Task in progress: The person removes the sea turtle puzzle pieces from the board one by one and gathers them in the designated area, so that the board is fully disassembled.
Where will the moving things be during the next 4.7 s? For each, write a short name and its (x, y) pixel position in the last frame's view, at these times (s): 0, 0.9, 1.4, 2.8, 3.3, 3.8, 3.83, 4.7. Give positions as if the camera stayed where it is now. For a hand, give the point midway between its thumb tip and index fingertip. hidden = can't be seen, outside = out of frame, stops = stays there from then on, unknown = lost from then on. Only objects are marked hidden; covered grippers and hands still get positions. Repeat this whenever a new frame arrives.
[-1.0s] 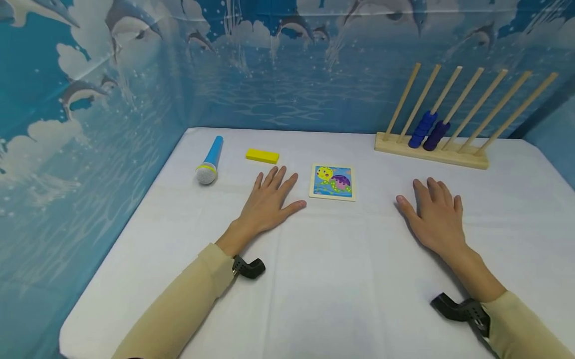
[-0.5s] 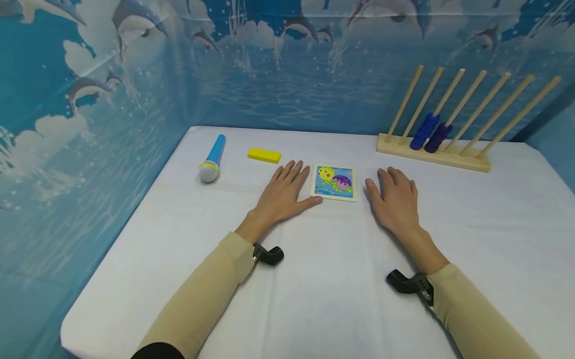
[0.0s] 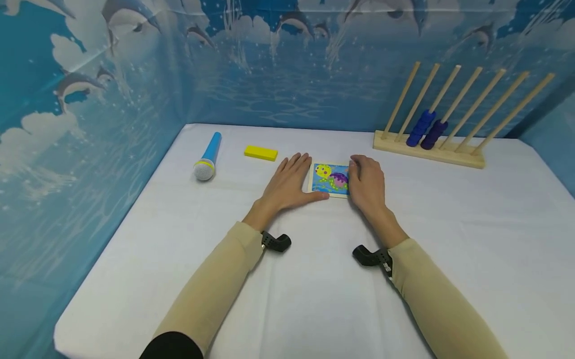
right hand: (361, 161) (337, 160) (335, 163) (333, 162) (333, 161) (332, 161) (332, 161) (333, 165)

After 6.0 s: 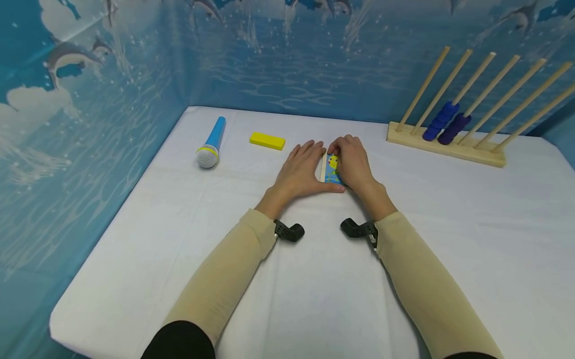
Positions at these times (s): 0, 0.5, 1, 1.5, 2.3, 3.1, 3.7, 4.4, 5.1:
puzzle piece with yellow turtle face: (332, 161) (332, 161) (332, 161) (334, 159) (343, 148) (392, 159) stops
right hand: (346, 155) (343, 152) (345, 152) (346, 150) (355, 139) (405, 145) (364, 152) (353, 155) (355, 154)

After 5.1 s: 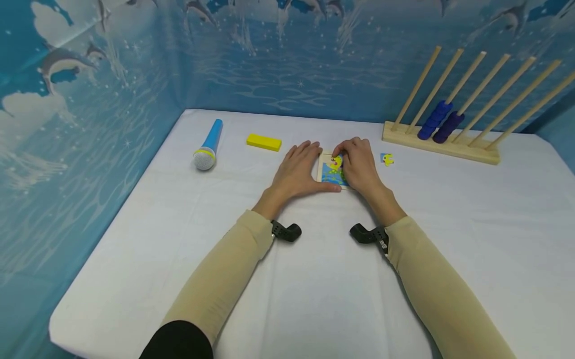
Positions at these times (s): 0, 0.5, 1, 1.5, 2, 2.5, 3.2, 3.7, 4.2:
blue and yellow puzzle edge piece: (338, 161) (339, 159) (340, 159) (339, 159) (339, 159) (340, 158) (352, 150) (398, 151) (408, 160)
right hand: (350, 154) (349, 153) (349, 154) (348, 153) (347, 157) (347, 157) (359, 147) (412, 143) (430, 147)

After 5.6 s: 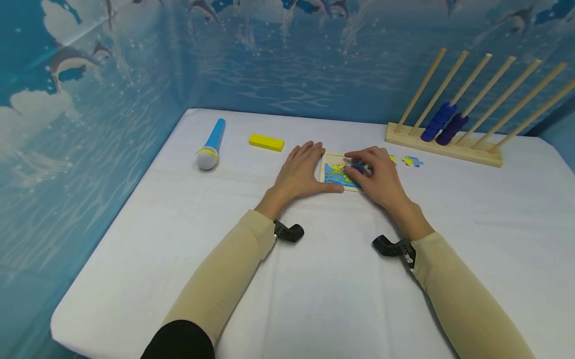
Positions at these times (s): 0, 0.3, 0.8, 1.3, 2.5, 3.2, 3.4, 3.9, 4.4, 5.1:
blue puzzle corner piece with purple tip: (357, 164) (357, 164) (357, 164) (356, 164) (356, 162) (396, 147) (421, 152) (437, 163) stops
right hand: (356, 163) (364, 159) (364, 165) (362, 164) (364, 164) (409, 141) (436, 142) (459, 154) (417, 151) (348, 161)

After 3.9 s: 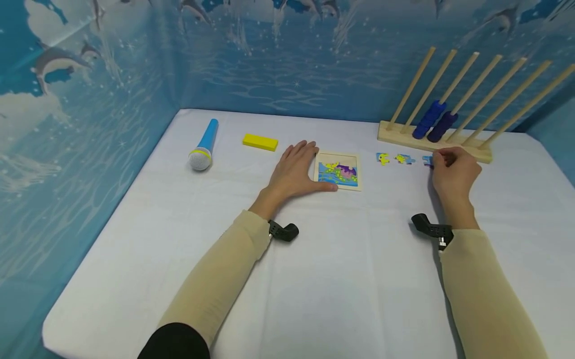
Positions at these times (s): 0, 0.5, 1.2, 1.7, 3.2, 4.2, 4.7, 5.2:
blue puzzle piece with yellow flipper: (327, 169) (327, 169) (327, 169) (328, 167) (370, 165) (385, 170) hidden hidden
right hand: (450, 151) (409, 149) (341, 160) (335, 165) (384, 156) (398, 167) (385, 164) (350, 168)

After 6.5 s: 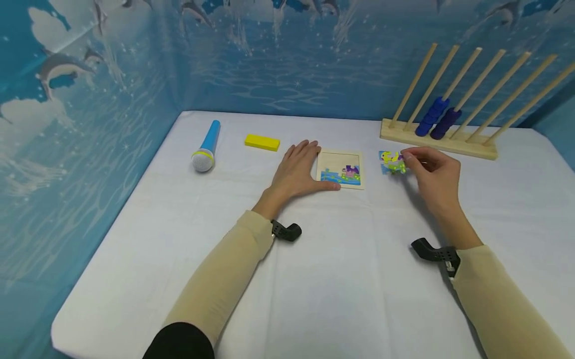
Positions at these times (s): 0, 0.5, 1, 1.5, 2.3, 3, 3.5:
yellow, green and purple puzzle piece: (398, 165) (413, 172) stops
puzzle piece with pink and purple shell: (352, 171) (352, 171) (352, 171) (352, 171) (353, 171) (354, 166) (406, 156)
right hand: (415, 153) (429, 161) (425, 161) (371, 163) (361, 171) (369, 160) (420, 146)

